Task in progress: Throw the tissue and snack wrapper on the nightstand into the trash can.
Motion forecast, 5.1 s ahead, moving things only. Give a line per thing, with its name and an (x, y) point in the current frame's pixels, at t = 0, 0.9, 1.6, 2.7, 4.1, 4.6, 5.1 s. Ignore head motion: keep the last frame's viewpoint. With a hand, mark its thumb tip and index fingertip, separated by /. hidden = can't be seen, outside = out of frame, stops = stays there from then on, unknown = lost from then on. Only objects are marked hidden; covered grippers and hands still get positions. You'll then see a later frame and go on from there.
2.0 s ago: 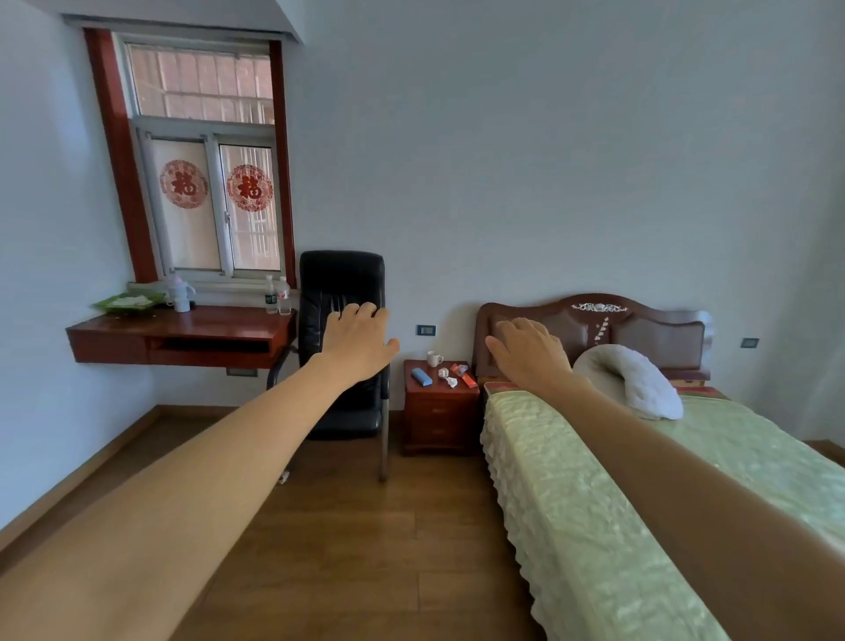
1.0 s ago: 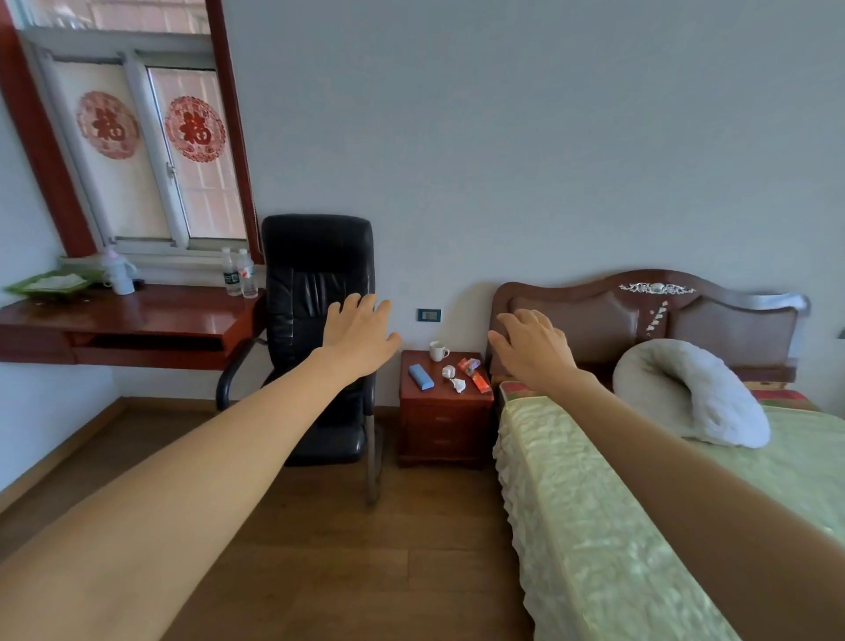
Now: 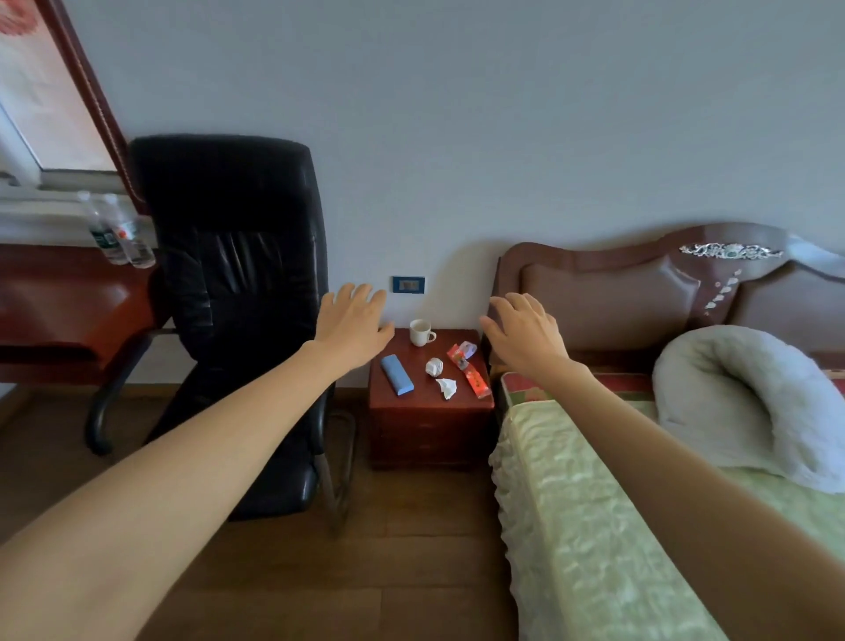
crumpled white tissue: (448, 387) (448, 387) (448, 387) (445, 377) (512, 326) (550, 489) outside
red snack wrapper: (469, 371) (469, 371) (469, 371) (457, 368) (566, 382) (549, 622) outside
left hand: (390, 319)/(379, 290) (415, 323)/(408, 309) (453, 365)/(443, 361) (448, 379)/(441, 372) (510, 330)/(519, 323) (533, 493)/(565, 489) outside
right hand: (486, 314)/(494, 300) (474, 314)/(479, 310) (475, 355)/(475, 353) (465, 372)/(464, 367) (561, 382)/(572, 381) (539, 622)/(554, 628) outside

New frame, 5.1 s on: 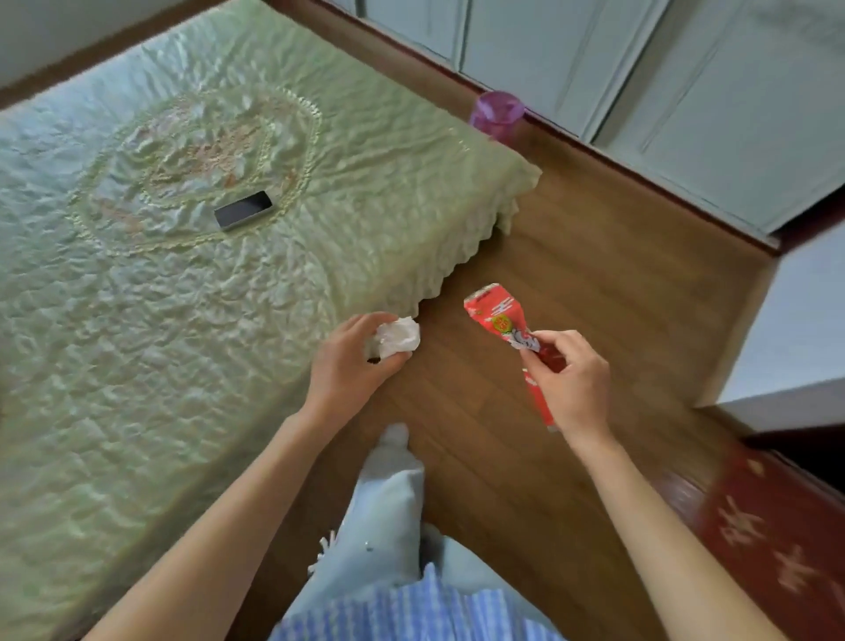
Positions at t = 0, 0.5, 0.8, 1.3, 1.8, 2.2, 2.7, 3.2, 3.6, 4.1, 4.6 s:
crumpled white tissue: (396, 337) (507, 215) (545, 179) (603, 108) (611, 57) (595, 26) (568, 9) (523, 15) (505, 35) (501, 105) (492, 142)
red snack wrapper: (520, 342) (601, 240) (638, 199) (706, 120) (697, 53) (676, 6) outside outside outside (526, 57) (520, 90)
left hand: (407, 355)/(398, 322) (521, 204)/(524, 181) (565, 158)/(569, 139) (642, 72)/(641, 55) (647, 12)/outside outside outside outside outside (513, 55)/(503, 57) (502, 96)/(493, 98)
right hand: (523, 351)/(528, 340) (606, 239)/(613, 229) (646, 192)/(652, 184) (720, 104)/(727, 101) (710, 33)/(716, 32) outside outside outside outside (528, 36)/(527, 38) (519, 72)/(520, 74)

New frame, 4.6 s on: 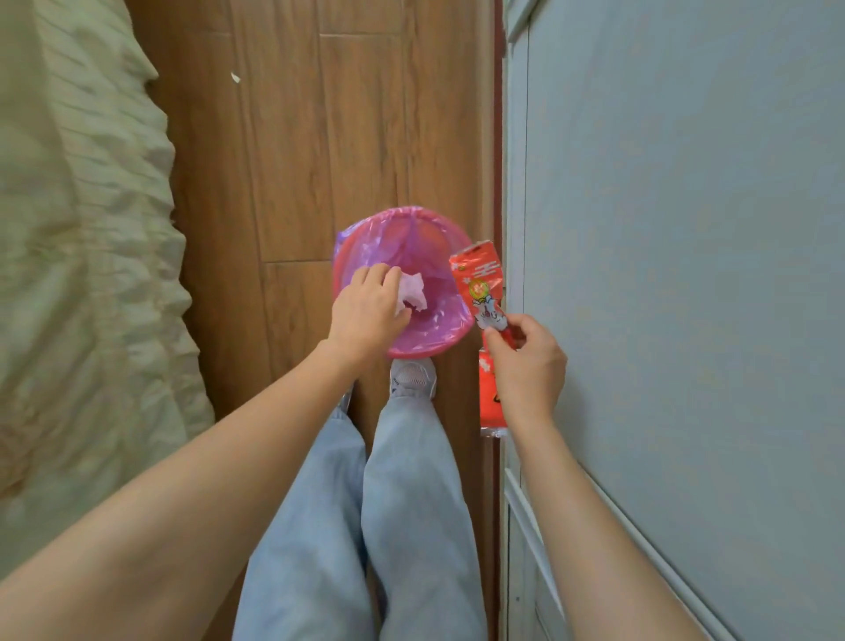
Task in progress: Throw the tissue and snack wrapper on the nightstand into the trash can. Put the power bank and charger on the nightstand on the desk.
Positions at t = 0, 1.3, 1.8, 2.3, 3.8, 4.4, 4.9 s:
red snack wrapper: (488, 324) (456, 331) (456, 331) (456, 331) hidden hidden hidden
left hand: (402, 312)/(393, 283) outside unknown
right hand: (489, 324)/(496, 321) (171, 366)/(231, 205) unknown

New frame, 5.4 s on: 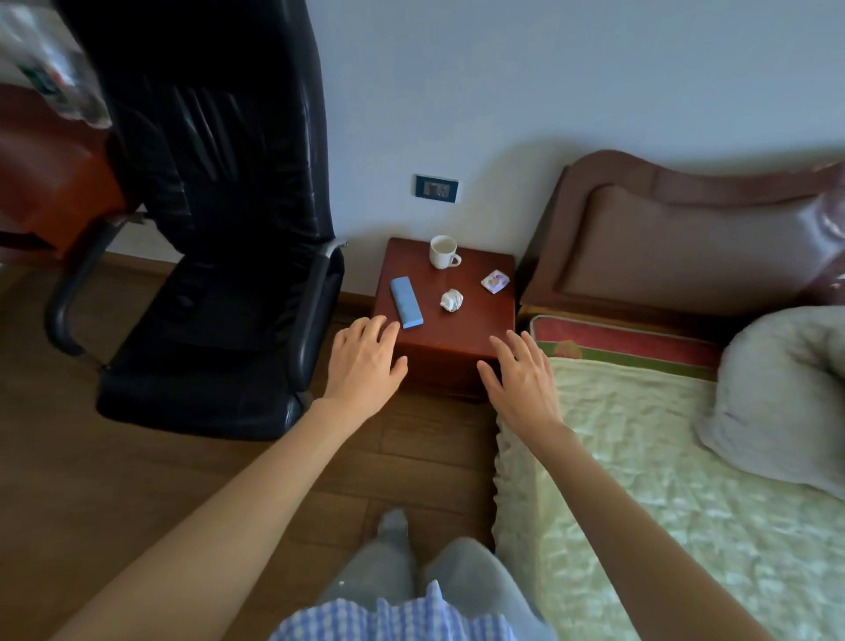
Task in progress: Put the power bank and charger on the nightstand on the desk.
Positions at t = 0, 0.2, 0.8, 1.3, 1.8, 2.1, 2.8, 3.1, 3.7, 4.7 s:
blue power bank: (407, 301) (407, 301) (407, 301) (407, 301) (405, 296) (410, 296) (405, 289) (399, 270) (377, 263) outside
white charger with wrapped cable: (452, 300) (452, 300) (452, 300) (452, 300) (452, 300) (452, 300) (450, 300) (449, 274) (439, 239) (169, 491)
left hand: (404, 355)/(392, 320) (411, 319)/(402, 290) (433, 266)/(421, 250) (418, 294)/(403, 281) (419, 305)/(394, 294) (418, 310)/(397, 294) (414, 304)/(393, 285) (410, 285)/(388, 266) (403, 279)/(359, 261) outside
right hand: (483, 362)/(497, 337) (492, 329)/(505, 310) (494, 260)/(499, 252) (462, 289)/(463, 277) (447, 301)/(453, 288) (445, 309)/(445, 286) (446, 306)/(446, 294) (445, 281)/(445, 269) (439, 255)/(430, 232) (182, 523)/(138, 494)

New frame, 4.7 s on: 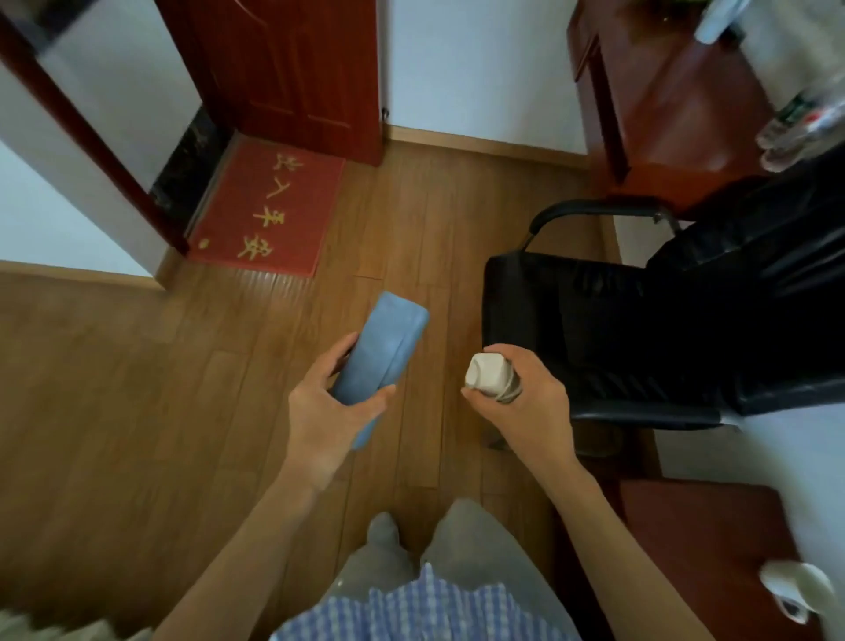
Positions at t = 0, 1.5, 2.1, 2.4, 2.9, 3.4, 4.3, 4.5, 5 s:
blue power bank: (378, 363) outside outside outside outside (668, 7) (668, 32) (670, 25) (664, 25)
white charger with wrapped cable: (491, 375) (530, 14) outside outside outside (705, 1) (697, 18) (696, 22) (719, 41)
left hand: (394, 391)/(359, 335) outside outside outside outside (665, 2)/outside (662, 30)/(668, 19) (665, 25)/(673, 14) (646, 55)/(662, 51)
right hand: (467, 392)/(486, 353) (511, 22)/(531, 2) outside outside outside outside (684, 16)/(702, 13) (684, 19)/(702, 17) (706, 35)/(722, 38)

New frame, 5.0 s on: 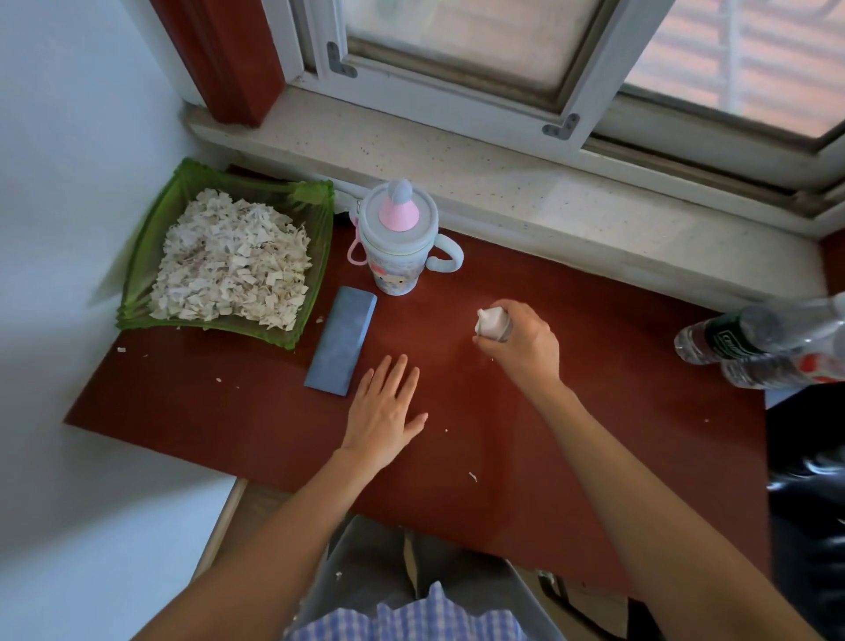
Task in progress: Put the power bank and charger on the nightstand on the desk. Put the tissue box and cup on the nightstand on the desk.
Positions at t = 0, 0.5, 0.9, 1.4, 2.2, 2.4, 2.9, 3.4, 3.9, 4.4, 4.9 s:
white charger with wrapped cable: (494, 322) (475, 274) (466, 258) (474, 257) (474, 257) (474, 257) (474, 257) hidden hidden hidden hidden
left hand: (421, 418)/(410, 375) (421, 415)/(411, 371) (423, 415)/(412, 370) (422, 418)/(412, 372) (418, 420)/(414, 384) (436, 438)/(434, 412) (556, 625)/(573, 581) outside outside outside outside
right hand: (473, 339)/(490, 315) (466, 295)/(475, 264) (453, 282)/(468, 243) (468, 284)/(489, 242) (504, 440)/(520, 420) (528, 482)/(544, 464) outside outside outside outside outside

